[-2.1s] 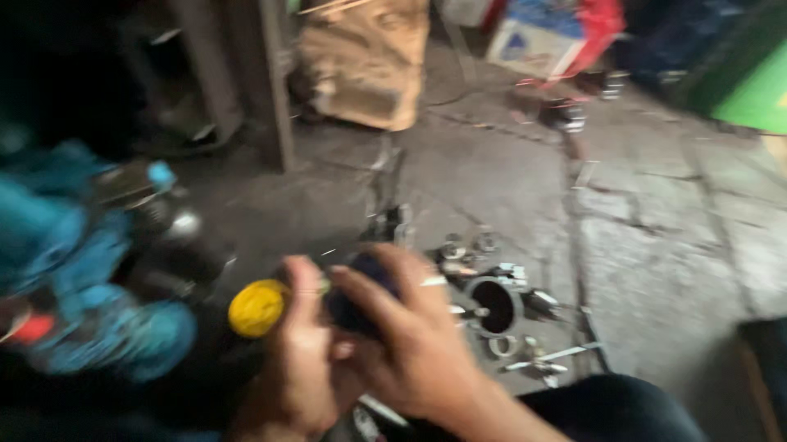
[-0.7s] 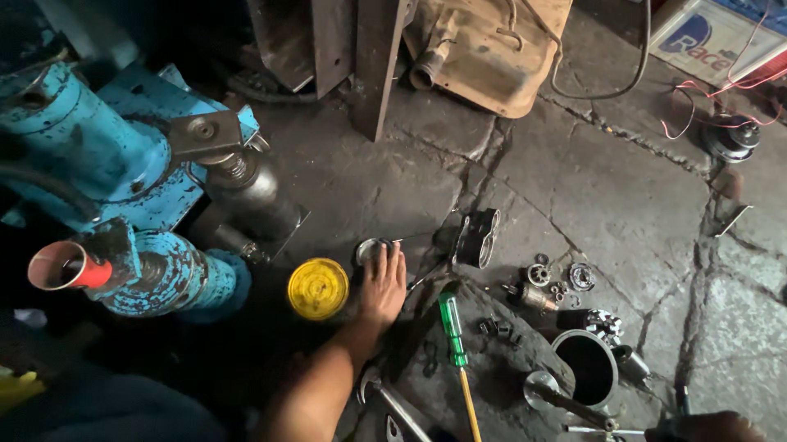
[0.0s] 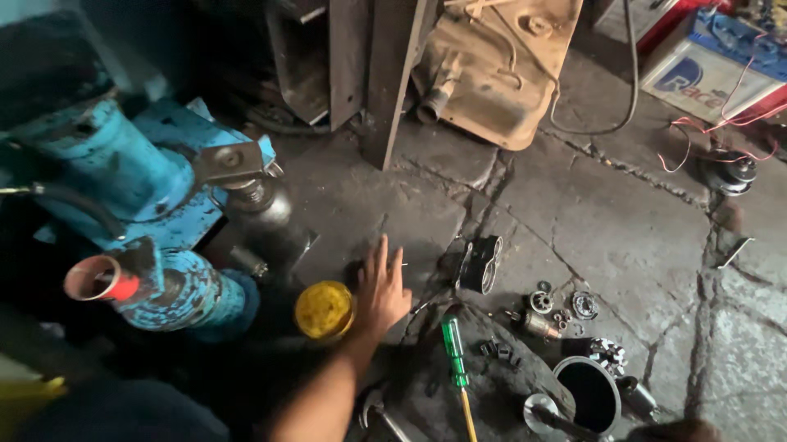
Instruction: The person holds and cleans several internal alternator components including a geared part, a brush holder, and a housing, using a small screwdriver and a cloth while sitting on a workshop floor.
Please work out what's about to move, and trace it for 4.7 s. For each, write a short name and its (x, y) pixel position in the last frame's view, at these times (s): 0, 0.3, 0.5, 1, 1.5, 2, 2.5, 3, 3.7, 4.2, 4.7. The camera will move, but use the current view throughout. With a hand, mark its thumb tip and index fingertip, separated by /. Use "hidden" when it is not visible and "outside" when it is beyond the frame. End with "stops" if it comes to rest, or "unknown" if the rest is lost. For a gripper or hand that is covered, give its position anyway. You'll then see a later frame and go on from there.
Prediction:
olive-green round notched housing: hidden (412, 260) (440, 375) outside (426, 342) (457, 344) (463, 342) (476, 351) (477, 375) (442, 365) (457, 314)
dark navy cloth: hidden outside outside outside (487, 417) outside stops
left hand: (404, 295)/(402, 253) (403, 256)/(410, 213) (366, 338)/(500, 285) (354, 339)/(567, 367) (357, 239)/(474, 292) (408, 257)/(500, 308) (426, 287)/(486, 297) (445, 312)/(498, 310) (455, 330)/(497, 330) (394, 254)/(476, 329) (413, 260)/(481, 256)
right hand: (607, 416)/(614, 393) outside outside outside/(638, 365) (487, 415)/(500, 372) (479, 437)/(486, 377) outside/(498, 360) outside/(472, 367) (502, 415)/(483, 358) (498, 423)/(480, 361) (545, 427)/(549, 380)

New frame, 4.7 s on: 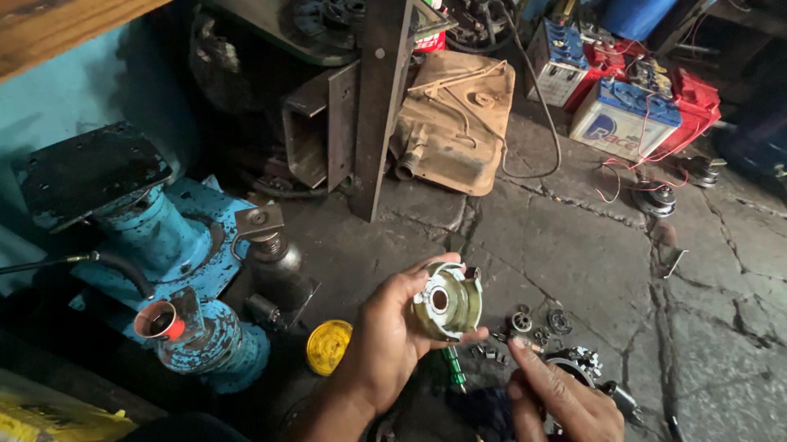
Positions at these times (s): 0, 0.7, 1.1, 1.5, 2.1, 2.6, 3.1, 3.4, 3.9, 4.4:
olive-green round notched housing: (446, 302) (458, 301) (458, 322) (459, 325) (456, 333) (460, 336) (451, 354) (449, 345) (458, 337) (462, 318)
left hand: (410, 265)/(457, 260) (424, 270)/(464, 264) (447, 280)/(473, 294) (451, 288)/(475, 298) (449, 290)/(474, 306) (462, 298)/(461, 330) (453, 296)/(461, 349) (451, 289)/(461, 340) (450, 284)/(474, 312) (434, 277)/(482, 302)
right hand: (527, 389)/(520, 343) (516, 385)/(516, 332) (498, 398)/(476, 345) (482, 392)/(465, 346) (488, 394)/(465, 342) (485, 395)/(466, 355) (496, 385)/(464, 340) (492, 385)/(468, 336) (509, 392)/(489, 344) (514, 389)/(502, 351)

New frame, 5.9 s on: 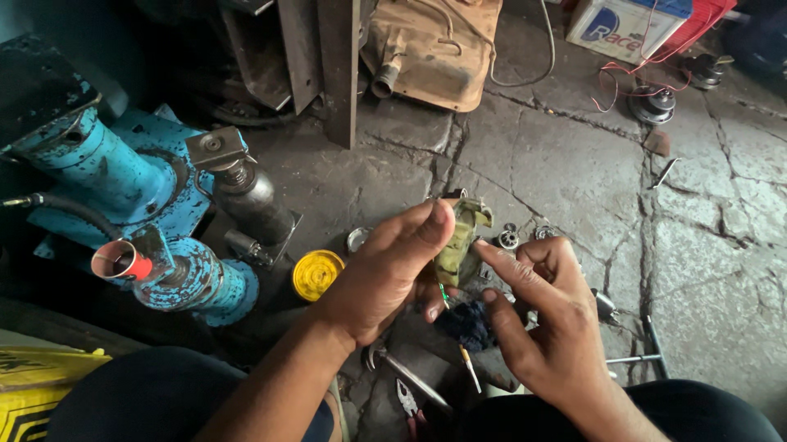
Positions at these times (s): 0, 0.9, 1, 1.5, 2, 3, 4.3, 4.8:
olive-green round notched housing: (457, 241) (452, 248) (449, 245) (446, 256) (445, 266) (436, 296) (385, 212) (382, 209)
left hand: (439, 205)/(474, 231) (430, 197)/(469, 248) (417, 190)/(470, 240) (427, 193)/(457, 268) (446, 213)/(451, 279) (451, 239)/(453, 308) (357, 152)/(404, 215) (354, 150)/(402, 212)
right hand: (493, 297)/(485, 245) (499, 314)/(480, 258) (514, 309)/(499, 261) (495, 310)/(474, 262) (485, 311)/(461, 268) (490, 325)/(456, 278) (521, 264)/(509, 266) (524, 233)/(505, 238)

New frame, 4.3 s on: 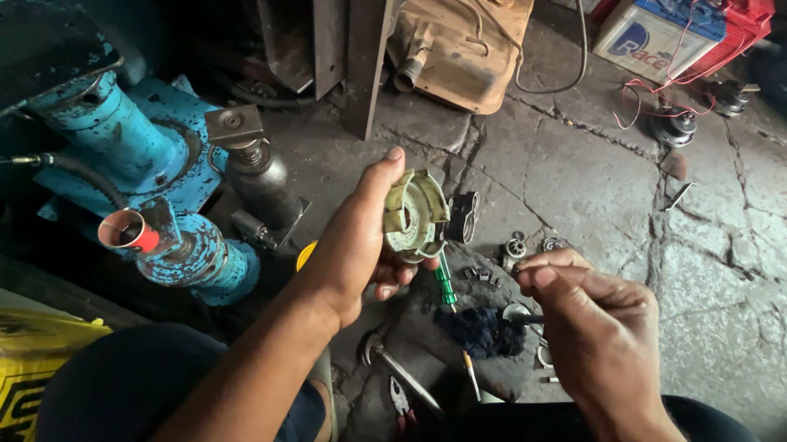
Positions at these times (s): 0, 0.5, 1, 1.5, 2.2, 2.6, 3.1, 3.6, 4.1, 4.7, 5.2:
olive-green round notched housing: (414, 216) (412, 212) (465, 266) (533, 330) hidden hidden hidden hidden (384, 196) (384, 210) (430, 238)
left hand: (393, 153)/(433, 220) (390, 150)/(431, 217) (455, 207)/(479, 262) (552, 328)/(534, 323) (545, 340)/(539, 350) (547, 349)/(544, 351) (515, 326)/(518, 319) (442, 189)/(457, 214) (335, 129)/(394, 193) (349, 148)/(397, 207) (402, 164)/(464, 240)
right hand: (545, 281)/(532, 281) (549, 248)/(529, 252) (531, 236)/(513, 242) (320, 244)/(333, 214) (262, 205)/(285, 181) (238, 217)/(278, 175) (235, 222)/(263, 187) (325, 298)/(338, 263) (472, 344)/(504, 305) (472, 337)/(478, 332) (604, 329)/(596, 312)

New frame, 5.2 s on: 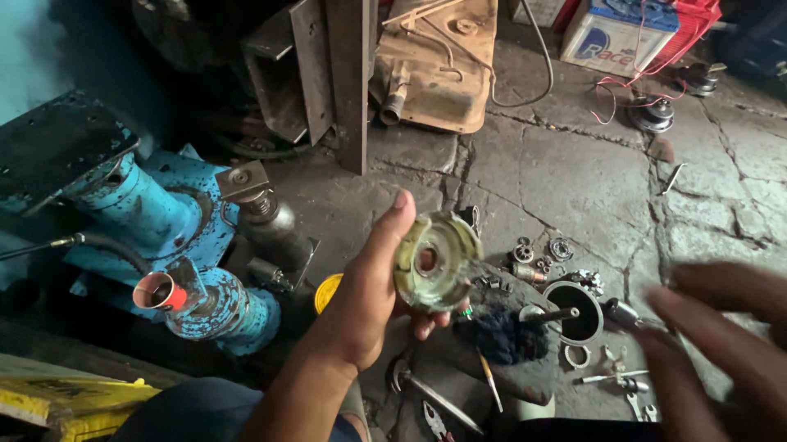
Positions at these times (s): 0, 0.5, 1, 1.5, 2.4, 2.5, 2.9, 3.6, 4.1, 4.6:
olive-green round notched housing: (435, 262) (465, 261) (457, 257) (495, 273) (496, 280) (504, 279) (520, 283) (507, 276) (432, 235) (451, 260)
left hand: (397, 199)/(469, 258) (496, 311)/(454, 180) (476, 304)/(437, 184) (492, 311)/(489, 217) (518, 327)/(477, 193) (525, 332)/(468, 190) (532, 336)/(466, 225) (488, 273)/(488, 230) (382, 226)/(427, 198) (381, 223)/(468, 210)
right hand: (622, 324)/(611, 308) (621, 298)/(625, 280) (539, 313)/(558, 280) (489, 337)/(490, 289) (516, 302)/(504, 295) (532, 284)/(510, 287) (540, 296)/(505, 274) (518, 290)/(481, 274) (512, 327)/(501, 305) (512, 358)/(492, 332)

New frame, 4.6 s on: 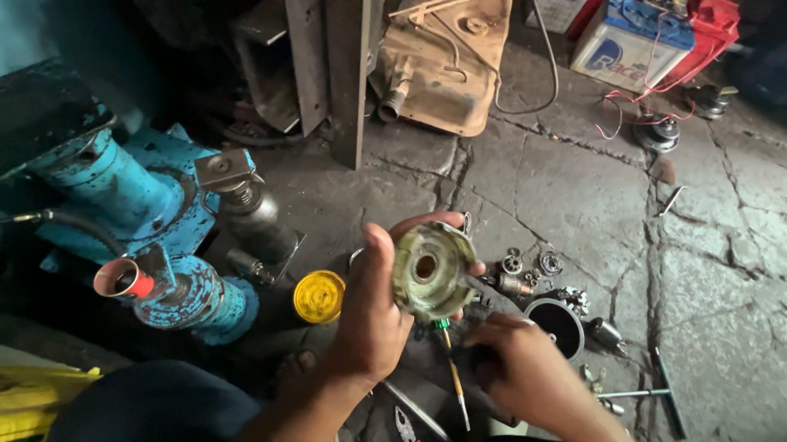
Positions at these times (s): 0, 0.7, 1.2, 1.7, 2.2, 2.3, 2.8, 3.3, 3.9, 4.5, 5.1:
olive-green round notched housing: (433, 270) (434, 284) (384, 256) (391, 243) (417, 238) (418, 236) (398, 235) (409, 234) (414, 231) (439, 244) (410, 233)
dark navy cloth: (484, 362) (607, 318) (474, 272) (475, 235) (478, 246) (480, 241) (479, 232) (430, 258) (411, 260) (440, 289) (522, 258)
left hand: (364, 226)/(455, 221) (366, 231)/(463, 245) (302, 213)/(423, 210) (302, 196)/(416, 194) (378, 200)/(426, 193) (385, 205)/(425, 191) (356, 205)/(407, 191) (355, 213)/(422, 200) (357, 209)/(428, 206) (390, 179)/(468, 245) (327, 157)/(441, 201)
right hand: (487, 370)/(470, 343) (666, 255)/(564, 264) (506, 236)/(486, 231) (475, 256)/(469, 212) (490, 254)/(480, 215) (474, 251)/(486, 200) (481, 235)/(497, 185) (434, 265)/(437, 230) (421, 272)/(428, 249) (475, 302)/(465, 274) (523, 250)/(525, 211)

